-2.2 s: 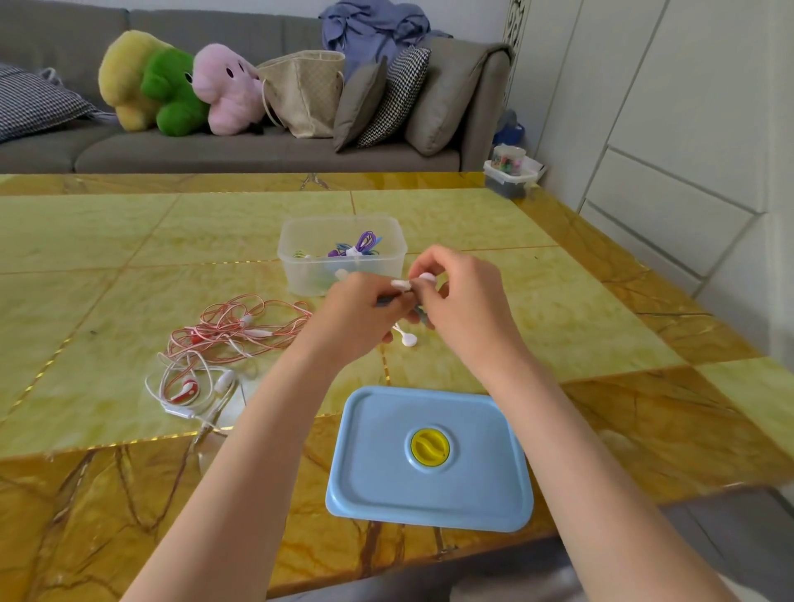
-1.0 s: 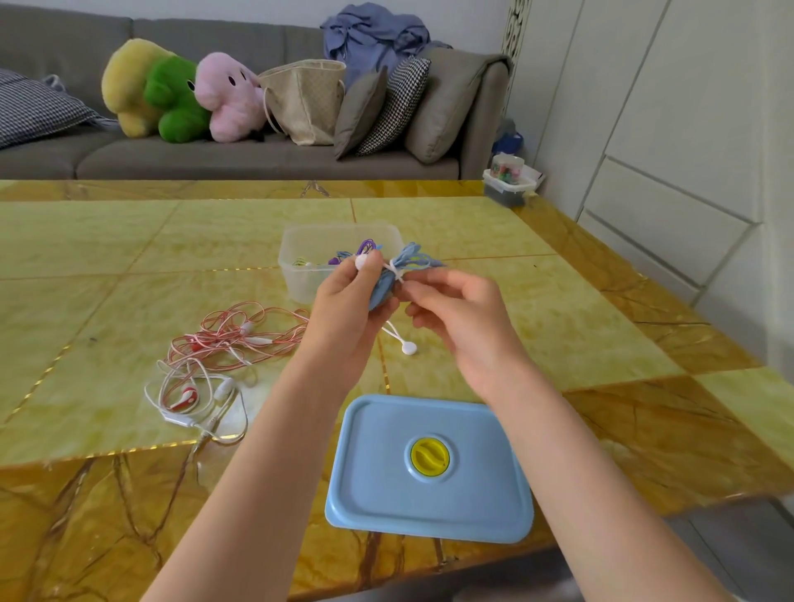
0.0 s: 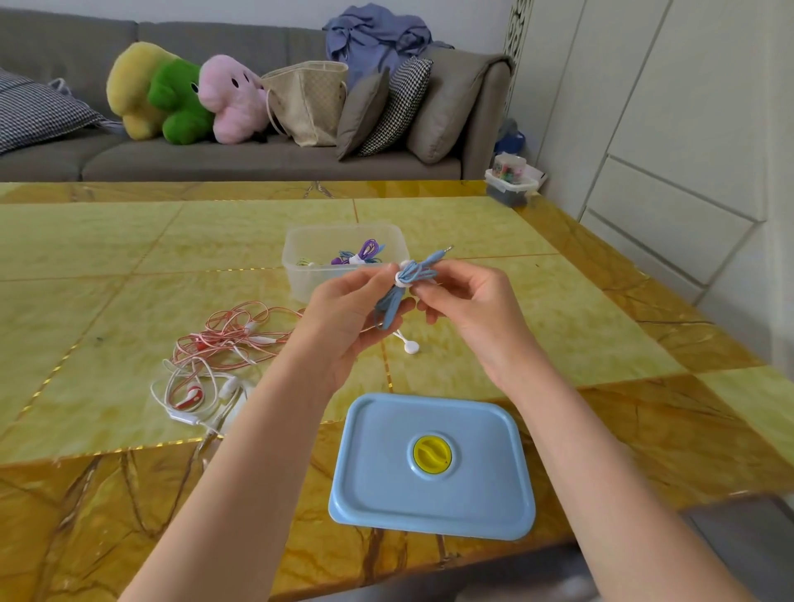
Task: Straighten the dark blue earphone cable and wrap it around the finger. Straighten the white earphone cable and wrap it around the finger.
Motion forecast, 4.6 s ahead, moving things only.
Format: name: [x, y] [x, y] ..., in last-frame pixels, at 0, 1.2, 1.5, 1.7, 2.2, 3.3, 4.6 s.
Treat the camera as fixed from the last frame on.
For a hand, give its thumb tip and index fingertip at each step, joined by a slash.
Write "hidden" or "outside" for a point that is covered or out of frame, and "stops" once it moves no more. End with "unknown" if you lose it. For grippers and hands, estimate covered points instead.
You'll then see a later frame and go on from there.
blue earphones with white tie: [404, 279] [400, 297] [399, 305] [396, 303] [388, 309] [331, 260] [335, 258]
white earphones: [198, 395] [198, 395] [198, 395] [198, 395] [198, 395] [198, 395] [300, 356]
red earphones: [231, 339] [231, 339] [231, 339] [231, 339] [231, 339] [231, 339] [267, 353]
left hand: [396, 263]/[412, 268] [390, 276]/[408, 292] [403, 300]/[406, 320] [406, 295]/[415, 306] [396, 305]/[408, 310] [277, 281]/[303, 277] [238, 336]/[273, 315]
right hand: [413, 287]/[403, 276] [412, 294]/[411, 290] [416, 297]/[417, 295] [412, 292]/[414, 290] [405, 312]/[406, 307] [348, 248]/[358, 237] [272, 315]/[262, 304]

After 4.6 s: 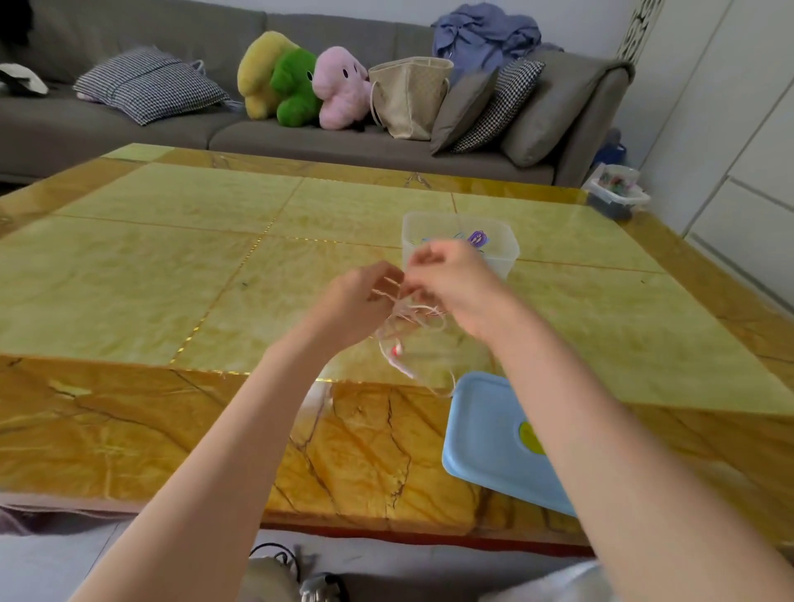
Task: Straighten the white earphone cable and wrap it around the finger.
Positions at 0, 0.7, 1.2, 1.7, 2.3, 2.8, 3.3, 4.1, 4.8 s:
white earphones: [403, 329] [468, 208] [482, 246] [467, 302] [466, 294] [470, 301] [496, 267] [465, 326] [494, 270]
red earphones: [395, 318] [368, 324] [331, 315] [331, 315] [332, 308] [332, 312] [329, 315] [387, 314] [371, 319]
left hand: [373, 298]/[402, 286] [337, 209]/[331, 255] [483, 283]/[487, 260] [473, 281]/[457, 291] [451, 248]/[449, 272] [411, 233]/[422, 249] [451, 291]/[451, 275] [443, 215]/[461, 235] [394, 238]/[404, 259]
right hand: [408, 284]/[408, 271] [557, 167]/[571, 159] [532, 183]/[537, 183] [553, 285]/[541, 273] [566, 291]/[556, 283] [494, 292]/[496, 301] [551, 245]/[539, 263] [494, 312]/[505, 329] [525, 270]/[517, 286]

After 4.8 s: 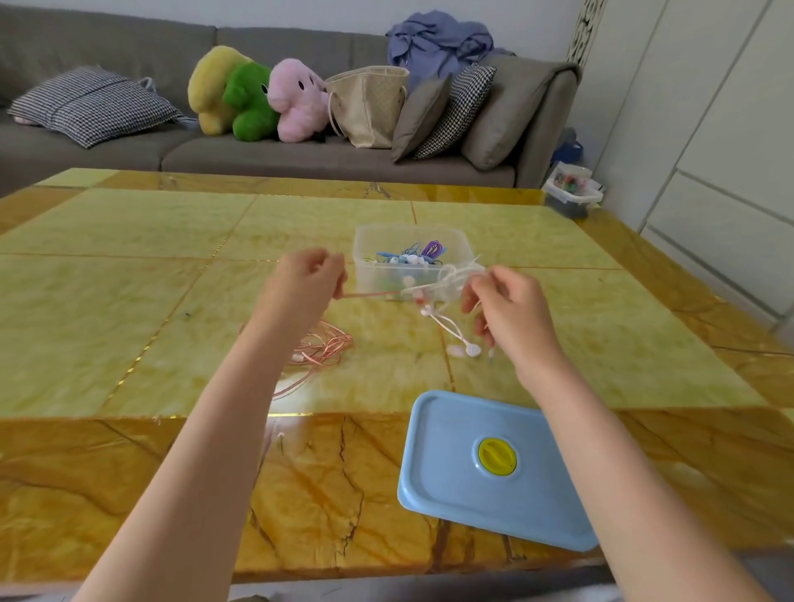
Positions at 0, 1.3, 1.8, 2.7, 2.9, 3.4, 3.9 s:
white earphones: [449, 281] [418, 289] [428, 314] [443, 323] [441, 321] [450, 301] [445, 309]
red earphones: [313, 348] [291, 346] stops
left hand: [335, 258]/[346, 281] [410, 264]/[415, 275] [441, 258]/[440, 274] [443, 297]/[457, 243] [426, 307]/[447, 243] [426, 335]/[445, 276] [464, 364]/[433, 250]
right hand: [473, 282]/[465, 300] [530, 263]/[515, 262] [436, 296]/[435, 295] [462, 303]/[464, 304] [458, 312]/[455, 308] [507, 301]/[499, 297] [484, 289]/[481, 294]

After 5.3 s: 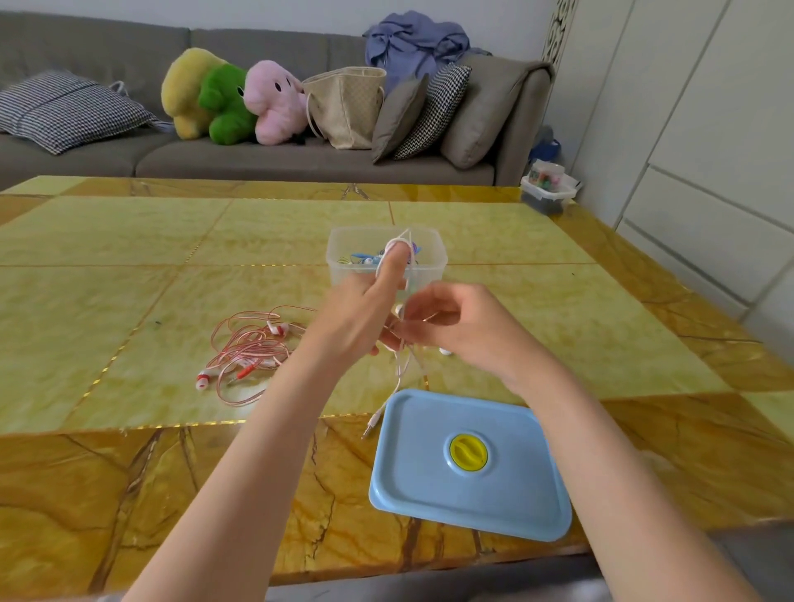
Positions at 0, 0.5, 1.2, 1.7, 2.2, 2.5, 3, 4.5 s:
white earphones: [401, 310] [454, 338] [451, 317] [388, 297] [412, 302] [426, 334] [451, 344] [461, 353]
left hand: [398, 238]/[416, 288] [411, 297]/[409, 281] [430, 313]/[437, 326] [358, 263]/[353, 257] [318, 203]/[355, 233] [302, 228]/[341, 259] [394, 297]/[412, 281] [446, 291]/[478, 311]
right hand: [396, 329]/[400, 323] [465, 277]/[453, 264] [509, 257]/[506, 241] [430, 300]/[452, 310] [435, 341]/[474, 254] [485, 290]/[488, 286] [462, 295]/[452, 286] [453, 270]/[454, 278]

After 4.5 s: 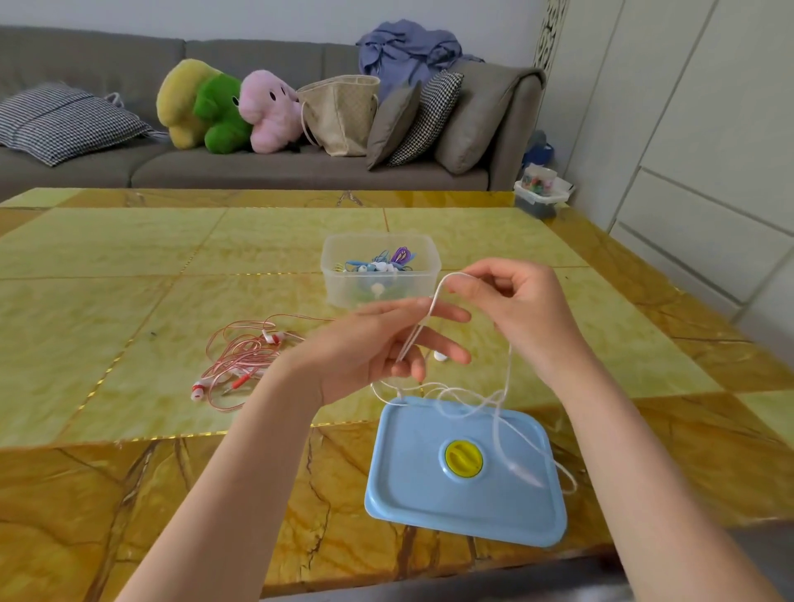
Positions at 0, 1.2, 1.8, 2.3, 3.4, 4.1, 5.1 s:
white earphones: [453, 360] [413, 355] [393, 305] [357, 300] [387, 294] [425, 352] [383, 290]
left hand: [437, 298]/[469, 318] [413, 297]/[439, 302] [393, 249]/[440, 224] [347, 244]/[365, 227] [369, 248]/[400, 229] [442, 311]/[473, 318] [386, 262]/[402, 233]
right hand: [444, 277]/[445, 285] [425, 302]/[426, 315] [412, 300]/[432, 344] [400, 335]/[422, 361] [416, 285]/[402, 326] [424, 307]/[439, 326] [399, 325]/[411, 356]

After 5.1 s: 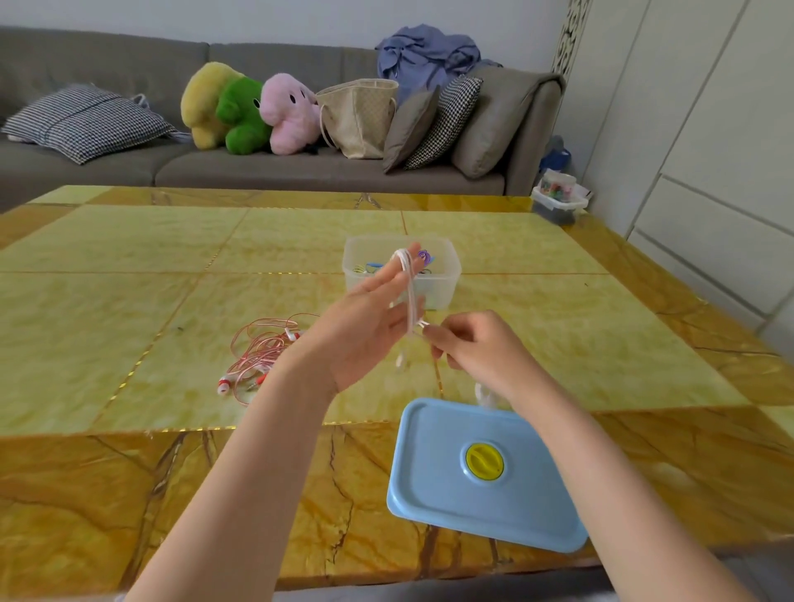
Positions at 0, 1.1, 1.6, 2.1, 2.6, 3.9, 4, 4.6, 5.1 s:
white earphones: [409, 292] [441, 341] [459, 343] [456, 347] [451, 348] [449, 320] [448, 317] [394, 323] [385, 321]
white cable tie with round ends: [423, 325] [423, 325] [423, 325] [423, 325] [423, 325] [423, 325] [423, 325] [423, 325] [395, 339]
left hand: [414, 264]/[429, 237] [453, 320]/[497, 345] [463, 371]/[445, 376] [463, 346]/[471, 372] [445, 360]/[447, 388] [459, 297]/[474, 341] [456, 292]/[464, 340] [401, 320]/[391, 349] [383, 311]/[398, 345]
right hand: [423, 326]/[435, 357] [473, 314]/[445, 323] [453, 323]/[457, 325] [456, 318]/[443, 322] [461, 309]/[447, 331] [455, 298]/[453, 294] [450, 298]/[448, 295] [468, 330]/[462, 334] [393, 354]/[398, 351]

